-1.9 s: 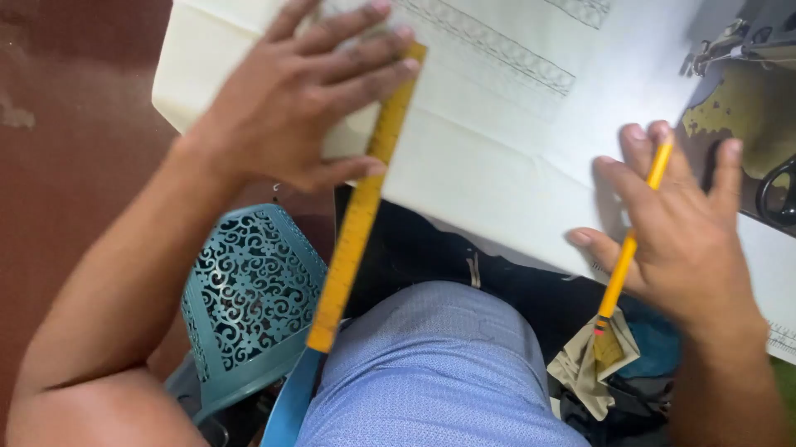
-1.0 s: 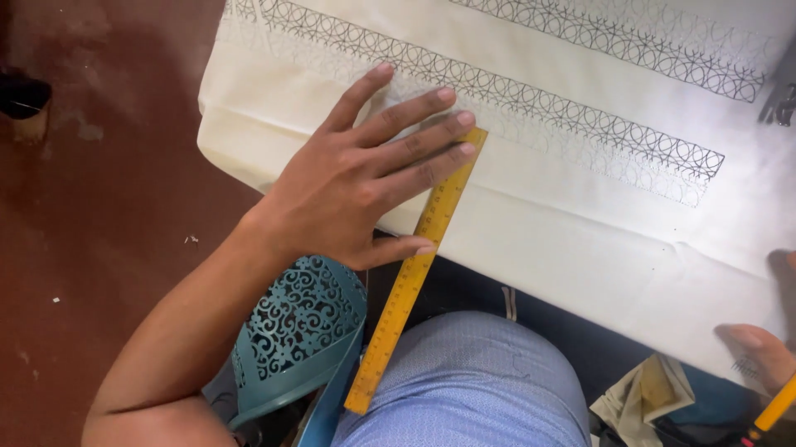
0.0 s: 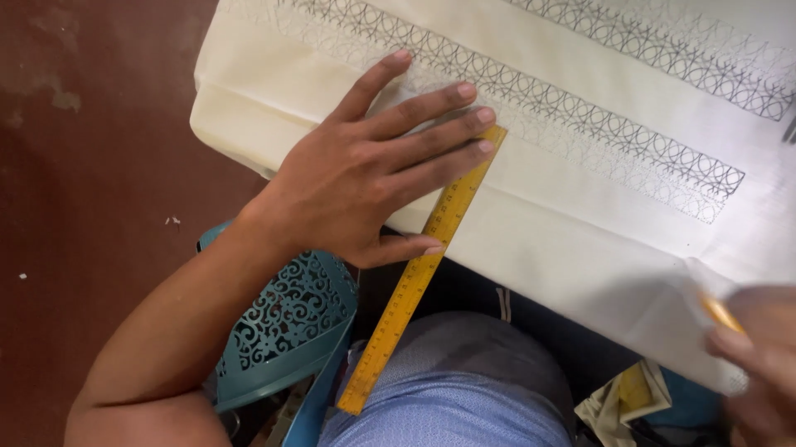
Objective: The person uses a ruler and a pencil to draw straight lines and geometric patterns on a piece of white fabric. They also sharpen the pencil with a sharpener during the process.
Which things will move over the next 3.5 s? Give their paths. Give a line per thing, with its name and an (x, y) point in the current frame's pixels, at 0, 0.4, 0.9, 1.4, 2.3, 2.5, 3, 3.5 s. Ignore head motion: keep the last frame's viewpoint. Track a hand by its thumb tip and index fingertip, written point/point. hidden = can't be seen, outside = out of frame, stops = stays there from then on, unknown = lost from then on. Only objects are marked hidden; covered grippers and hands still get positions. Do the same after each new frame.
yellow ruler: (420, 268) (411, 267) (416, 251) (412, 256) (419, 253) stops
yellow-orange pencil: (740, 335) (663, 165) (642, 173) (646, 194) (614, 221) (600, 258) (593, 252) (603, 250)
left hand: (448, 256)/(498, 145) (441, 254)/(477, 148) (444, 233)/(482, 140) (444, 239)/(480, 144) (443, 239)/(471, 146) (446, 243)/(469, 147) (448, 244)/(468, 142) (448, 236)/(469, 145)
right hand: (734, 386)/(714, 328) (567, 159)/(576, 144) (554, 162)/(561, 144) (555, 168)/(591, 191) (510, 187)/(538, 194) (535, 226)/(532, 214) (522, 216)/(523, 207) (532, 201)/(535, 188)

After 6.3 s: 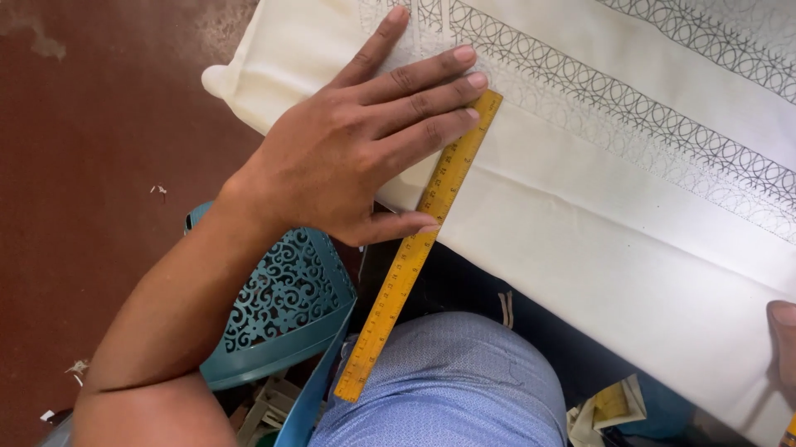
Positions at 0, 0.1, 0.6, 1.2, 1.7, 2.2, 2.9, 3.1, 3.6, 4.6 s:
yellow ruler: (417, 245) (416, 244) (418, 246) (415, 249) (416, 238) (416, 233) (421, 232) (422, 231) (423, 228) (416, 243)
yellow-orange pencil: hidden hidden hidden (724, 264) (650, 150) (648, 136) (615, 172) (619, 177) (599, 203) (716, 261)
left hand: (450, 235)/(486, 112) (450, 235)/(485, 112) (451, 236)/(489, 112) (447, 228)/(485, 114) (445, 218)/(486, 111) (446, 218)/(482, 109) (444, 220)/(481, 109) (442, 216)/(479, 108) (441, 213)/(475, 112) (438, 223)/(477, 112)

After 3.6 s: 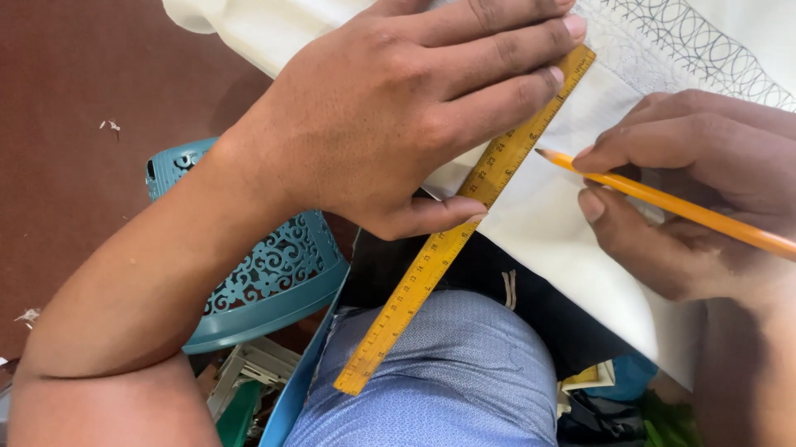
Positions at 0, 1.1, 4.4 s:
yellow ruler: (463, 221) (453, 239) (430, 271)
yellow-orange pencil: (699, 216) outside outside
left hand: (486, 204)/(553, 79) (480, 215)/(561, 81) (481, 252)/(534, 80)
right hand: (580, 179)/(592, 157) (789, 201)/(784, 120) (634, 166)/(640, 141)

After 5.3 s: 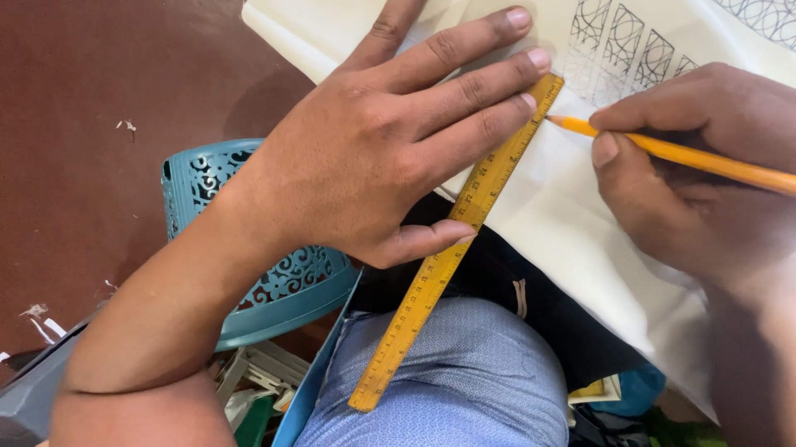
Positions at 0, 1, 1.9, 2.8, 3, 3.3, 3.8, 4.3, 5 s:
yellow ruler: (454, 242) (453, 240) (446, 248) (596, 327) outside (769, 351) outside (746, 377) outside
yellow-orange pencil: (709, 163) (700, 194) (682, 252) (624, 387) outside (767, 419) outside outside outside
white embroidered fabric: (678, 50) (678, 50) (678, 50) (678, 50) (678, 50) (712, 33) (734, 83) outside (690, 84)
left hand: (486, 235)/(531, 104) (479, 228)/(530, 100) (481, 242)/(534, 102) (503, 283)/(545, 144) (527, 177)/(545, 51) (688, 102)/outside (551, 191)/(636, 28) (563, 195)/(639, 36) outside
right hand: (602, 127)/(602, 115) (561, 151)/(605, 185) (554, 180)/(552, 179) (593, 406)/(583, 381) (772, 444)/(785, 392) outside/(783, 386) outside outside/(760, 414) outside

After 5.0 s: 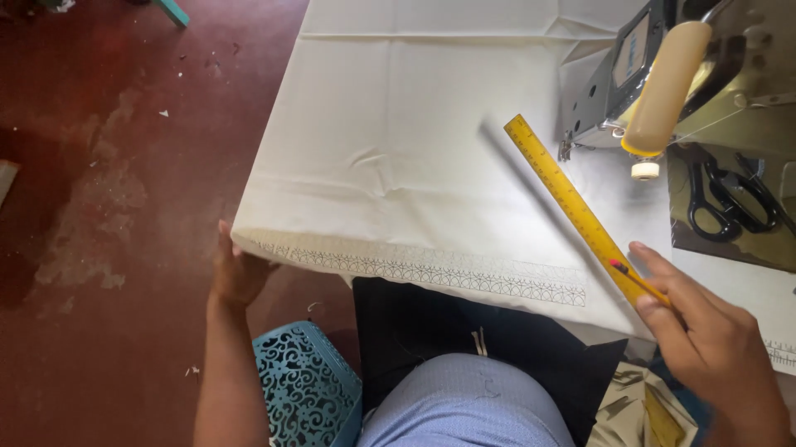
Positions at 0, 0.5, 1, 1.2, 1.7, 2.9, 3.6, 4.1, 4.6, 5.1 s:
yellow ruler: (590, 231) (568, 239) (568, 243) (553, 190) (525, 301) (596, 267) (442, 276) (278, 205) (351, 262) (360, 246)
yellow-orange pencil: (650, 291) (619, 295) (642, 302) (600, 220) (614, 379) (642, 341) (512, 379) (684, 346) (661, 347) (547, 314)
white embroidered fabric: (435, 168) (426, 166) (435, 166) (430, 162) (457, 156) (457, 160) (465, 197) (465, 197) (452, 197) (453, 204)
left hand: (216, 222)/(267, 208) (212, 157)/(205, 136) (457, 113)/(441, 48) (455, 112)/(456, 43) (531, 121)/(581, 55) (456, 177)/(440, 110) (432, 268)/(427, 258) (305, 176)/(312, 158) (390, 242)/(397, 220) (405, 234)/(421, 221)
right hand: (648, 302)/(634, 275) (621, 312)/(614, 260) (634, 312)/(612, 266) (611, 244)/(601, 212) (601, 373)/(582, 355) (627, 347)/(657, 295) (506, 379)/(497, 360) (709, 354)/(667, 304) (618, 316)/(624, 287) (516, 299)/(525, 273)

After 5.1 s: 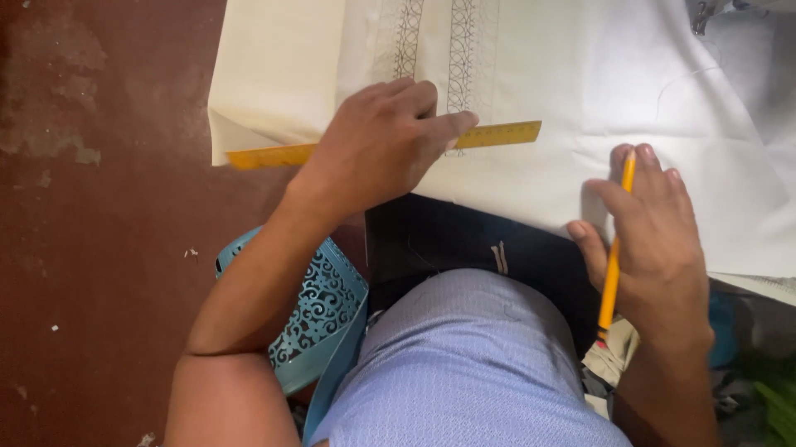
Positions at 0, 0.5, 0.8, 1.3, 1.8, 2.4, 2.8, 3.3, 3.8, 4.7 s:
yellow ruler: (386, 145) (401, 143) (399, 139) (410, 139) (412, 136) (409, 137) stops
yellow-orange pencil: (616, 248) (650, 262) (701, 285) (682, 246) (664, 196) (645, 192) (626, 193) (626, 197) stops
left hand: (448, 132)/(473, 115) (467, 130)/(488, 111) (460, 127)/(490, 110) (475, 123)/(497, 108) (482, 123)/(502, 107) stops
right hand: (576, 227)/(596, 195) (610, 228)/(622, 191) (671, 254)/(653, 199) (635, 211)/(634, 176) (608, 177)/(605, 166) (573, 164)/(577, 163) (555, 157)/(555, 158) (557, 161)/(559, 159) (553, 160)/(555, 159) (542, 152)/(557, 158)

